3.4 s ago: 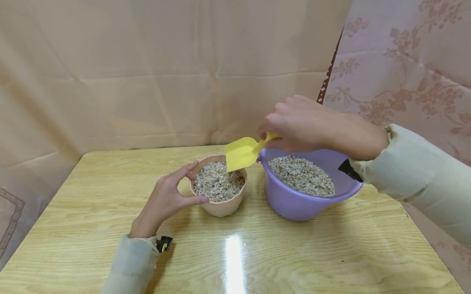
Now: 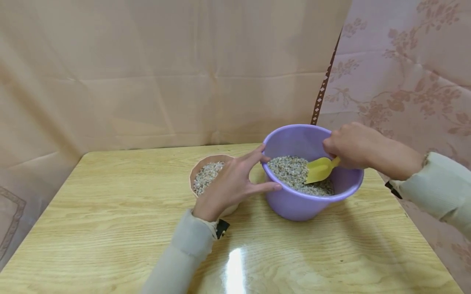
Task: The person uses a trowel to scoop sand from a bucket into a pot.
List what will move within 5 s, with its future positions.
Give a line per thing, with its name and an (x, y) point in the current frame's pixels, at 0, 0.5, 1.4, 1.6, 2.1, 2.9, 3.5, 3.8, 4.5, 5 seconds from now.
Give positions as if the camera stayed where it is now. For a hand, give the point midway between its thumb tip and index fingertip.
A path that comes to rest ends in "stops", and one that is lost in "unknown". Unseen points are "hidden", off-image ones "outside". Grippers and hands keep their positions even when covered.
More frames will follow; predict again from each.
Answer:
yellow plastic trowel: (324, 167) (322, 168) (320, 169) (316, 170) (315, 170) (313, 170) (312, 170) (309, 170) stops
right hand: (338, 160) (335, 163) (334, 168) (328, 170) (326, 171) (323, 171) (323, 169) (321, 169) stops

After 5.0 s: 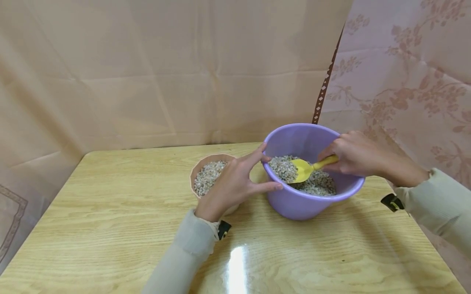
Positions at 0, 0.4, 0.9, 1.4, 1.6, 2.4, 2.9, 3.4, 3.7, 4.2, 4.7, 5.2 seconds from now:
yellow plastic trowel: (307, 169) (306, 169) (304, 170) (304, 169) (304, 170) (304, 170) (305, 169) (306, 167) (306, 166) (308, 163) stops
right hand: (319, 168) (318, 168) (316, 168) (315, 167) (315, 167) (315, 168) (317, 168) (319, 165) (319, 164) (322, 163) (323, 163) (325, 160)

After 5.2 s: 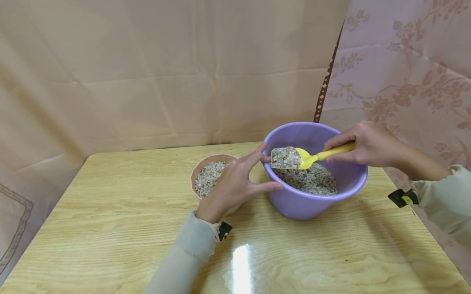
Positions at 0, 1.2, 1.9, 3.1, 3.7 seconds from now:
yellow plastic trowel: (311, 158) (313, 153) (314, 149) (306, 147) (299, 147)
left hand: (275, 164) (274, 162) (272, 171) (220, 172) (209, 181)
right hand: (326, 159) (331, 154) (335, 150) (326, 148) (317, 148)

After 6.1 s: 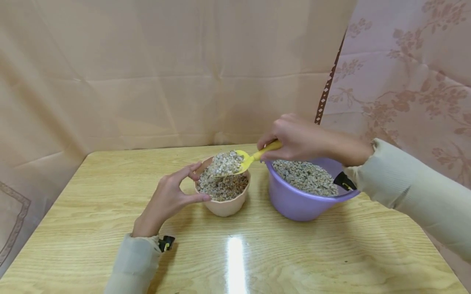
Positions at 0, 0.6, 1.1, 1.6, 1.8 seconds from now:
left hand: (207, 181) (208, 182) (206, 193) stops

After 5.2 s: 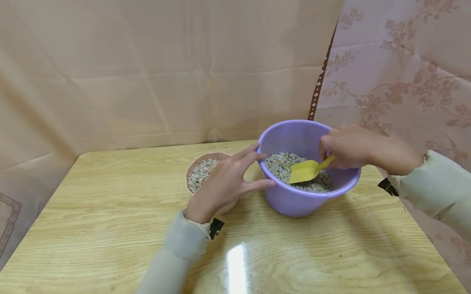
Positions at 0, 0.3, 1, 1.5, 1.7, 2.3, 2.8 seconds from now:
left hand: (271, 171) (273, 171) (270, 162) (270, 163) (269, 162) (273, 167) (271, 171)
right hand: (325, 168) (324, 167) (321, 169) (319, 169) (318, 171) (317, 171) (314, 169)

